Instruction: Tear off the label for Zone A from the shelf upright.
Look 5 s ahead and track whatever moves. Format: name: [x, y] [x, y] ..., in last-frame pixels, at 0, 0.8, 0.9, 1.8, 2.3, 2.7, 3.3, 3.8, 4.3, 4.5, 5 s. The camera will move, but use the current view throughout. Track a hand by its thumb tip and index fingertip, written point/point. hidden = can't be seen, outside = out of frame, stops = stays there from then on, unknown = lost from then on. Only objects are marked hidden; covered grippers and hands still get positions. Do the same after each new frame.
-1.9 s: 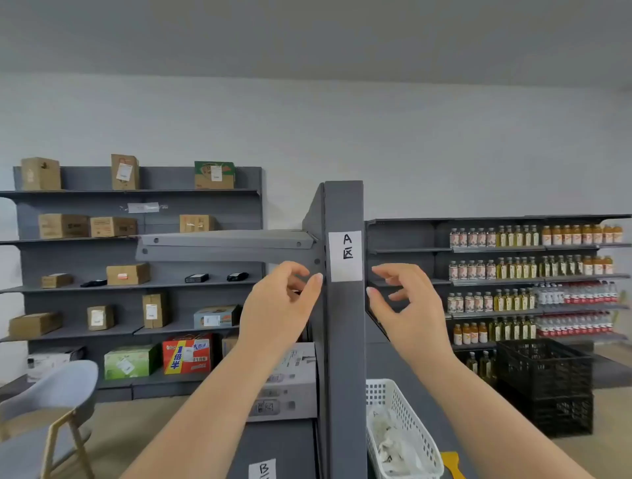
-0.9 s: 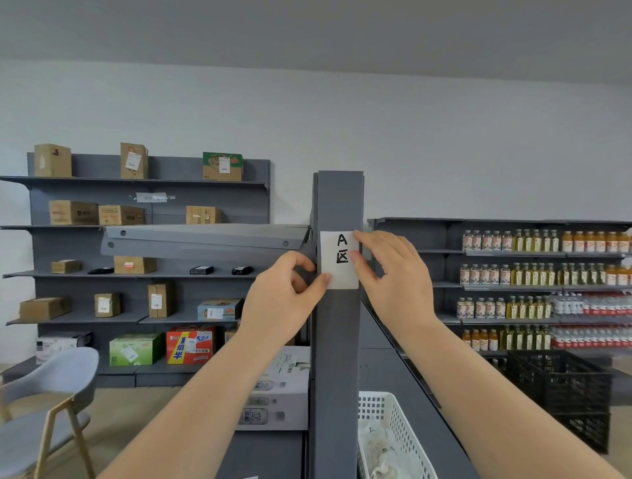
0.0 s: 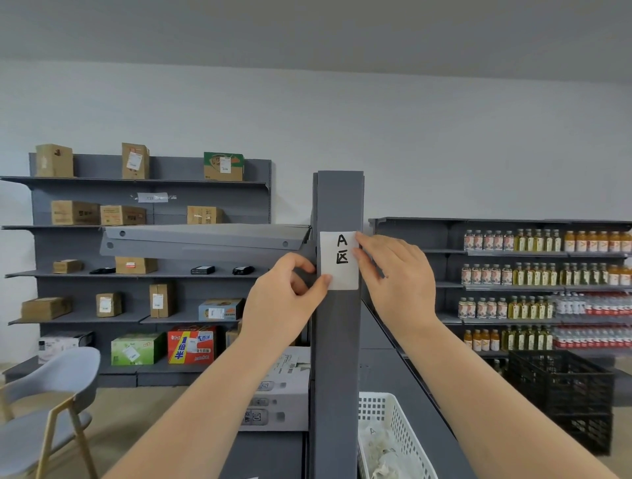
right hand: [360, 249]/[361, 236] [359, 245]/[359, 233] [359, 246]/[359, 234] [357, 245]/[359, 228] [357, 239]/[356, 234] [361, 237]/[360, 234] [362, 239]/[360, 236] [359, 238]/[356, 237] [361, 228]/[362, 234] [361, 233]/[362, 235] [363, 237]/[358, 239]

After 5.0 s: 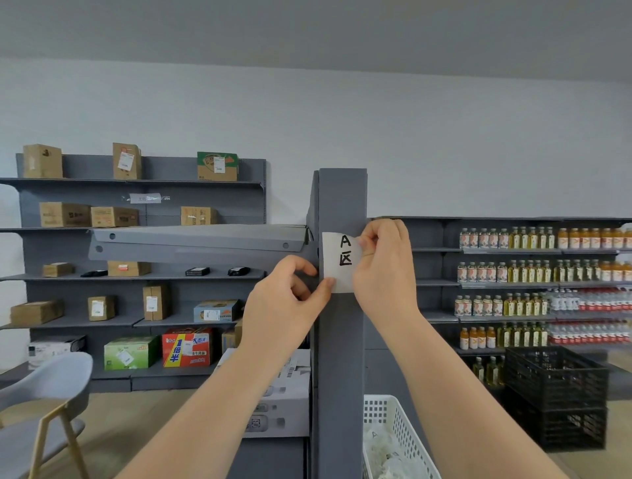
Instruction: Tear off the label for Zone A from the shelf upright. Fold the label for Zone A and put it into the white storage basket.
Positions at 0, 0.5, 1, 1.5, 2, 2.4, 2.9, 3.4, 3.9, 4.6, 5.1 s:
white Zone A label: [341, 262] [343, 266] [344, 281] [350, 316] [389, 366] [437, 445] [452, 461] [459, 465] outside [445, 472] [424, 473]
left hand: [333, 280]/[315, 274] [332, 257]/[330, 226] [334, 288]/[332, 290] [332, 301]/[339, 302] [375, 352]/[374, 349] [423, 411]/[437, 430] [443, 459]/[446, 459] [449, 462]/[460, 449] [461, 464]/[457, 452] [448, 476]/[435, 457] outside/[418, 468]
right hand: [367, 237]/[362, 239] [370, 256]/[362, 261] [374, 287]/[368, 293] [382, 298]/[381, 297] [412, 371]/[404, 348] [453, 435]/[462, 436] [468, 463]/[462, 452] [470, 463]/[469, 467] [465, 473]/[456, 468] outside/[427, 457] [431, 469]/[433, 476]

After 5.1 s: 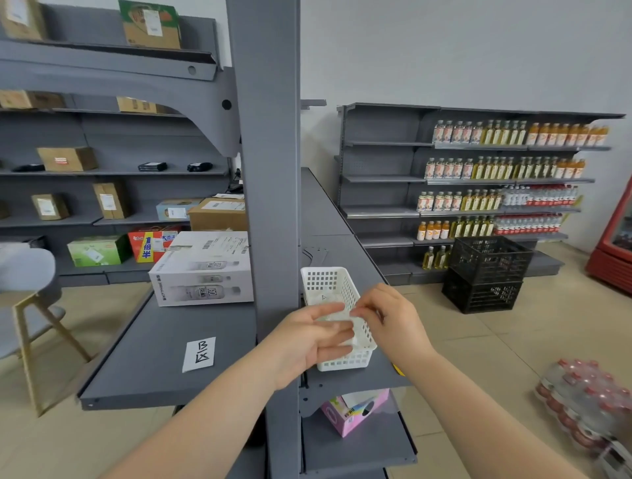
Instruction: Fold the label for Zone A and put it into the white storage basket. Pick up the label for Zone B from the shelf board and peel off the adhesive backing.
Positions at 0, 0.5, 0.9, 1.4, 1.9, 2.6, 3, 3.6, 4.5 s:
white Zone A label: [353, 313] [333, 302] hidden hidden hidden hidden hidden hidden hidden
white Zone B label: [199, 354] [199, 354] [199, 354] [199, 354] [194, 357] [196, 375] [197, 371] [237, 340] [356, 273]
left hand: [341, 331]/[347, 310] [260, 373]/[269, 366] [157, 376]/[165, 363] [153, 376]/[153, 370] [159, 393]/[162, 398] [182, 395]/[184, 396] [183, 390]/[192, 389] [230, 346]/[241, 344] [294, 298]/[304, 300]
right hand: [359, 310]/[359, 314] [341, 305]/[331, 302] [326, 369]/[320, 369] [196, 379]/[184, 367] [180, 396]/[188, 366] [189, 406]/[188, 389] [193, 386]/[191, 381] [238, 348]/[231, 341] [383, 264]/[378, 267]

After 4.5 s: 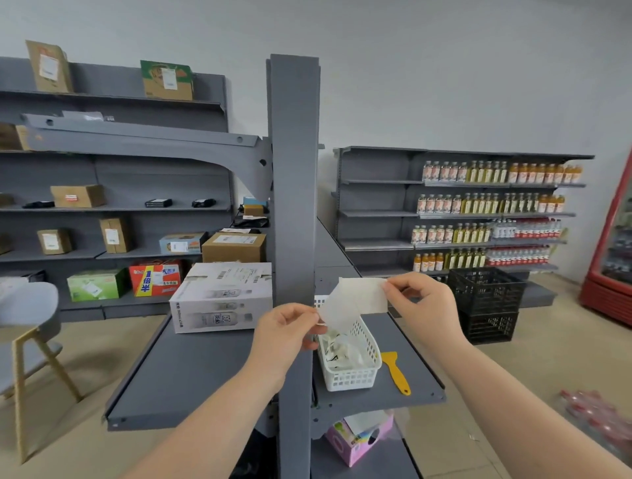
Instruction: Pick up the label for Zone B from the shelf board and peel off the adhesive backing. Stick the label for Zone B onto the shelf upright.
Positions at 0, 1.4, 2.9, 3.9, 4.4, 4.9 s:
white Zone B label: [363, 295] [389, 315] [303, 168] [296, 154] stops
translucent white backing paper: [338, 310] [363, 347] [355, 344] stops
left hand: [313, 316]/[321, 318] [360, 314]/[369, 324] [299, 183]/[299, 190] [284, 166]/[281, 188] [300, 118]/[267, 93] [288, 128]/[263, 85]
right hand: [387, 286]/[383, 288] [404, 313]/[401, 313] [319, 140]/[324, 141] [314, 126]/[319, 131] [299, 122]/[319, 121] [310, 126]/[320, 129]

